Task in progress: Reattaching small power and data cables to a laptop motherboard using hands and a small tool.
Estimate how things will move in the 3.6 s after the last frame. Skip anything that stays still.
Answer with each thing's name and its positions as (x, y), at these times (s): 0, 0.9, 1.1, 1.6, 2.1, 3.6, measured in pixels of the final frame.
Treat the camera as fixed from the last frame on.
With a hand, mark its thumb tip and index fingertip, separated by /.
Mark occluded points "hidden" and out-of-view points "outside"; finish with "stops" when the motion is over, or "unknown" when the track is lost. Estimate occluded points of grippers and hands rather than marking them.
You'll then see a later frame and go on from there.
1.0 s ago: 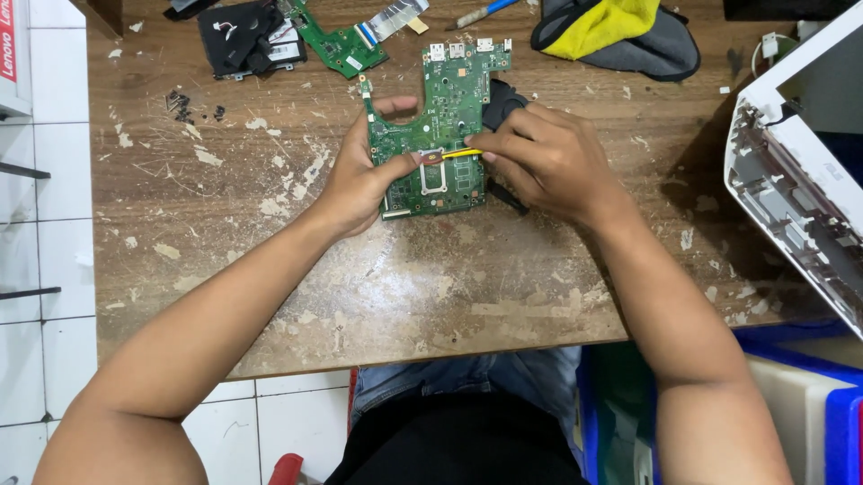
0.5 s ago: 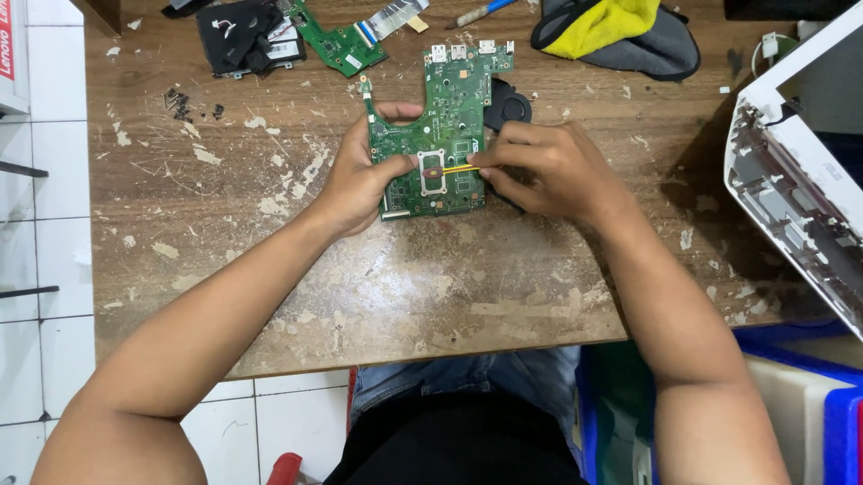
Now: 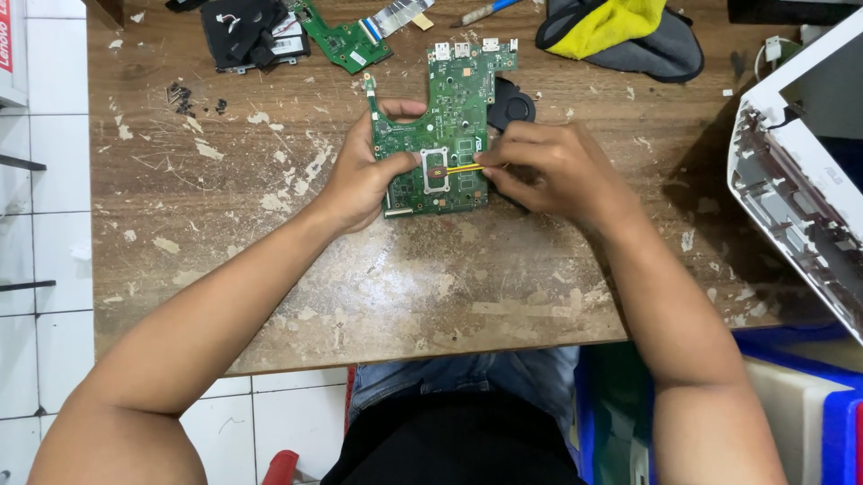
yellow and red toothbrush: (473, 167) (477, 161) (484, 160) (467, 173) (474, 161) (490, 163)
left hand: (412, 157)/(418, 106) (414, 153)/(418, 107) (415, 153)/(421, 109) (418, 155)/(420, 109) (422, 156)/(418, 109) (435, 161)/(420, 112)

